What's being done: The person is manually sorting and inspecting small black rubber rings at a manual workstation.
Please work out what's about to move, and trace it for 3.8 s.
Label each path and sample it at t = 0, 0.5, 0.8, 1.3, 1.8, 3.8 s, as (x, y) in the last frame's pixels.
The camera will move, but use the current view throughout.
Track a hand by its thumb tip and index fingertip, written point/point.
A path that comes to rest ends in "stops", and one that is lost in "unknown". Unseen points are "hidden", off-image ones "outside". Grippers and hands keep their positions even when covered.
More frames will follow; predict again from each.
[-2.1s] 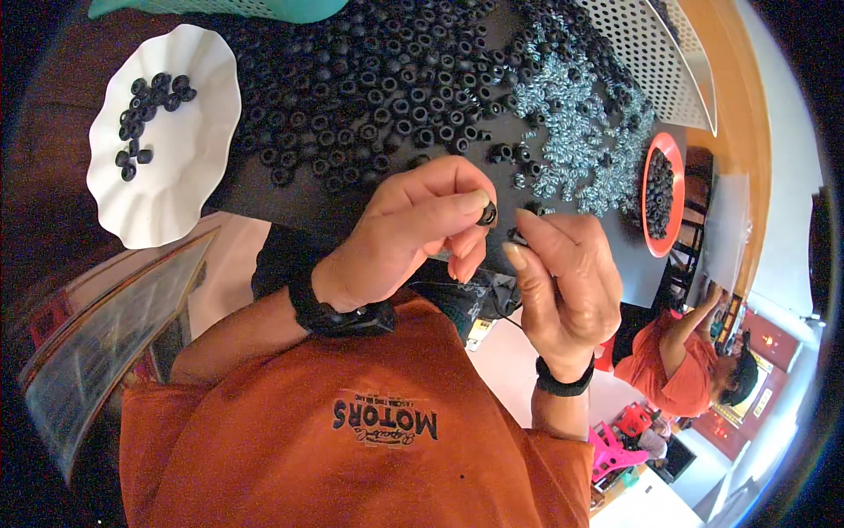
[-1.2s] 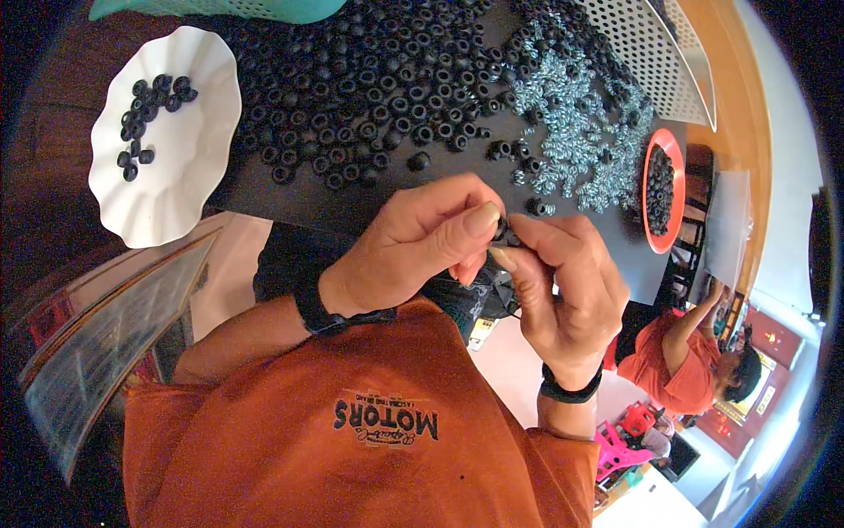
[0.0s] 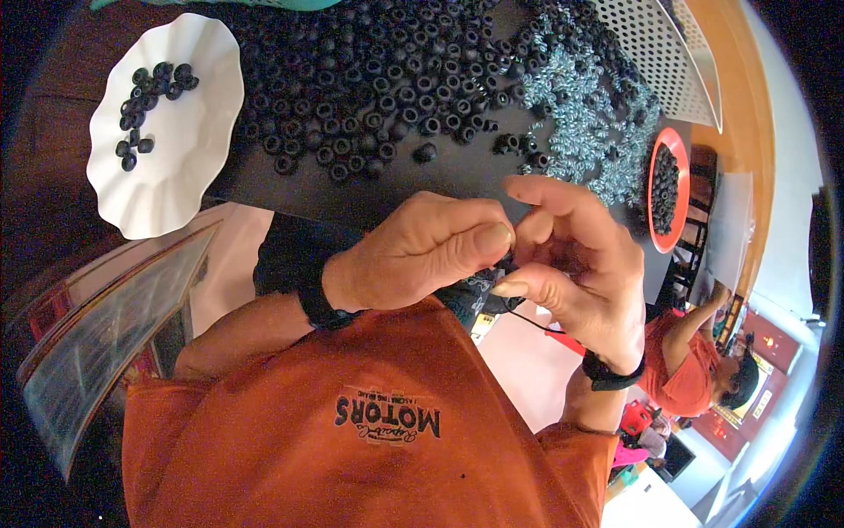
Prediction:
left hand: (499, 238)/(494, 256) (500, 254)/(490, 272) (501, 251)/(480, 277) (510, 234)/(480, 269) (515, 226)/(501, 260) (495, 249)/(484, 255)
right hand: (497, 281)/(518, 190) (486, 289)/(493, 230) (488, 283)/(487, 242) (485, 263)/(485, 231) (493, 294)/(521, 223) (535, 158)/(535, 132)

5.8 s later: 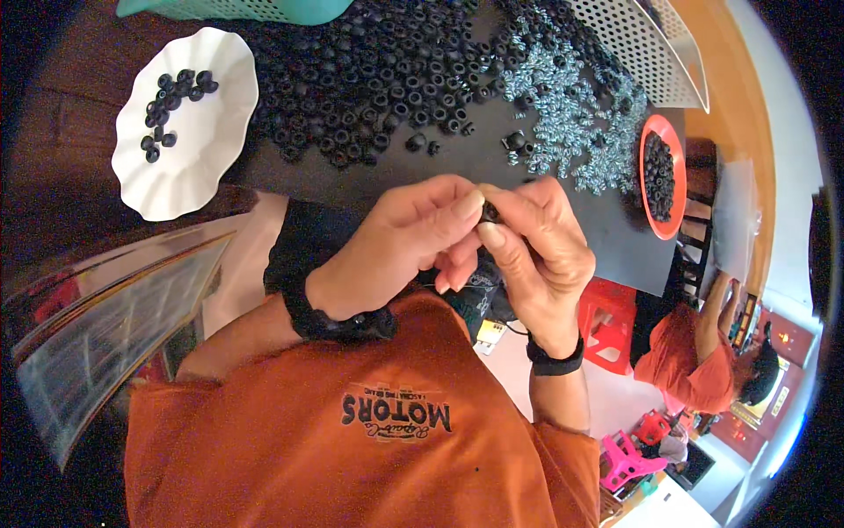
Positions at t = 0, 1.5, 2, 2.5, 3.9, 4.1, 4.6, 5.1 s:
black rubber ring: (488, 213) (498, 216) (497, 219) (498, 215) (436, 178) (437, 179) (466, 182) (482, 199)
small black plug insert: hidden hidden hidden hidden hidden (478, 121) (514, 185) (508, 222)
left hand: (470, 196)/(489, 217) (478, 207)/(476, 218) (475, 205)/(475, 216) (477, 200)/(477, 212) (433, 170)/(452, 182) (436, 175)/(456, 183) (459, 170)/(475, 191) (467, 183)/(478, 221)
right hand: (480, 231)/(485, 193) (625, 193)/(627, 185) (625, 206)/(629, 191) (617, 205)/(622, 206) (505, 139)/(504, 118) (496, 134)/(493, 116) (516, 198)/(519, 182) (504, 240)/(514, 203)

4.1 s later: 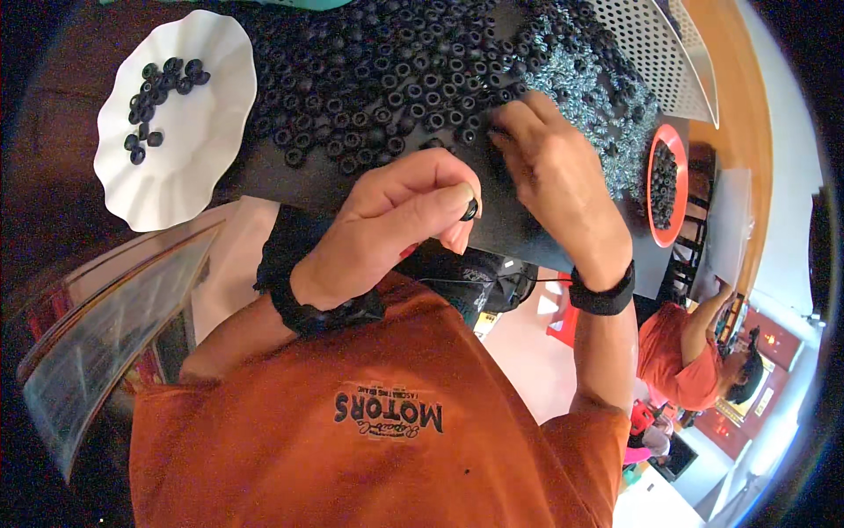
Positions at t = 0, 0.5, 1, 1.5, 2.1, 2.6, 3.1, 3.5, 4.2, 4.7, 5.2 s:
black rubber ring: (470, 209) (492, 213) (502, 231) (497, 238) (497, 244) (497, 251) hidden hidden hidden hidden (503, 254)
small black plug insert: (494, 125) (535, 203) (529, 245) (518, 262) (508, 254) (509, 262) (506, 268) hidden hidden hidden hidden
left hand: (459, 193)/(476, 200) (483, 189)/(495, 208) (494, 206)/(496, 239) (494, 221)/(487, 252) (492, 224)/(482, 245) (495, 227)/(477, 249) (499, 250)/(480, 254) (506, 250)/(479, 261) (499, 246)/(456, 268) (500, 224)/(476, 258) (503, 220)/(481, 257)
right hand: (513, 141)/(511, 122) (536, 217)/(541, 201) (522, 260)/(538, 228) (505, 280)/(526, 245) (498, 265)/(515, 238) (497, 273)/(524, 255) (496, 287)/(522, 264) (487, 284)/(487, 218) (480, 276)/(471, 234) (487, 255)/(473, 221) (497, 278)/(524, 250)

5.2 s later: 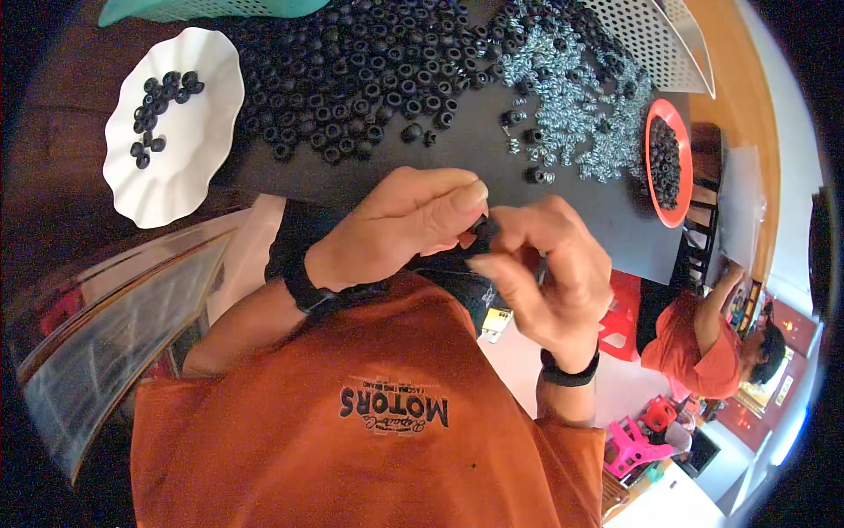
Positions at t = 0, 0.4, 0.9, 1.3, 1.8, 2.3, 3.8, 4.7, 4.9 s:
black rubber ring: hidden hidden hidden hidden hidden hidden hidden (488, 134) (490, 171)
left hand: (477, 192)/(464, 234) (479, 193)/(467, 234) (477, 187)/(473, 230) (479, 183)/(470, 226) (486, 200)/(481, 229) (500, 197)/(474, 226) (498, 245)/(478, 247) (480, 217)/(477, 219) (463, 164)/(479, 181)
right hand: (480, 253)/(503, 222) (476, 245)/(496, 218) (458, 239)/(498, 226) (461, 227)/(501, 219) (490, 251)/(511, 249) (687, 171)/(683, 179) (545, 113)/(543, 97) (495, 154)/(497, 127) (499, 191)/(507, 160)

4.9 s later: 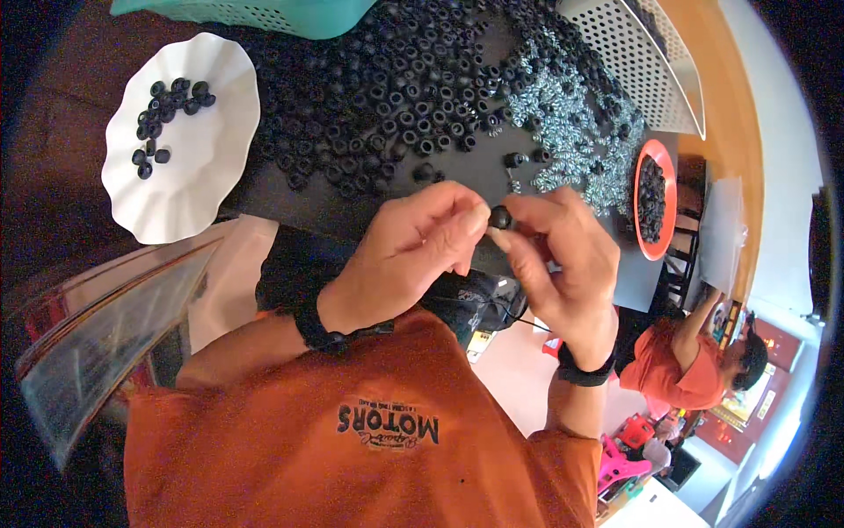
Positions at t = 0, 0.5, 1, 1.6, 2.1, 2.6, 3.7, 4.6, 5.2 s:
black rubber ring: (500, 218) (506, 236) (497, 236) (493, 243) (491, 244) (494, 249) (494, 248) (509, 259) (507, 257)
left hand: (477, 212)/(488, 226) (493, 215)/(496, 244) (485, 220)/(501, 233) (484, 228)/(490, 242) (484, 228)/(493, 243) (489, 232)/(492, 250) (490, 232)/(505, 245) (502, 243)/(500, 260) (502, 241)/(502, 258)
right hand: (506, 236)/(517, 210) (501, 248)/(511, 225) (499, 251)/(510, 227) (536, 157)/(530, 141) (522, 147)/(519, 133) (506, 274)/(524, 263) (503, 251)/(518, 237) (593, 131)/(594, 112) (585, 147)/(579, 120)

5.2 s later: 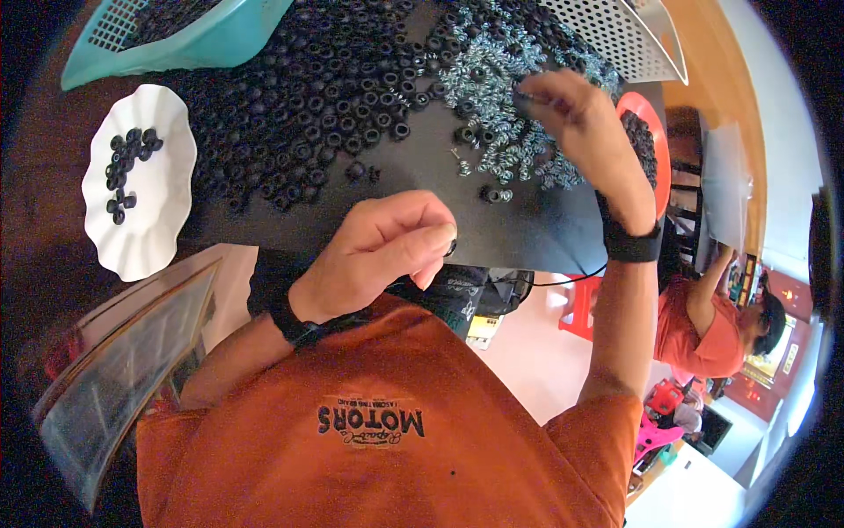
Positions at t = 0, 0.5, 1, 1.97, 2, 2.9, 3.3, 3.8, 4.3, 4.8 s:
small black plug insert: hidden hidden (531, 80) (535, 108) (535, 109) (434, 135) hidden hidden hidden hidden
left hand: (441, 230)/(447, 248) (439, 232)/(444, 249) (439, 232)/(443, 249) (436, 221)/(446, 238) (435, 219)/(446, 237) (427, 238)/(436, 249) (422, 245)/(431, 252) (416, 247)/(425, 254) (419, 247)/(429, 252) (428, 259)/(429, 262)
right hand: (541, 109)/(529, 81) (560, 112)/(551, 94) (540, 91)/(533, 71) (542, 117)/(546, 99) (542, 117)/(545, 99) (456, 143)/(446, 122) (437, 85)/(415, 65) (537, 136)/(531, 122) outside outside

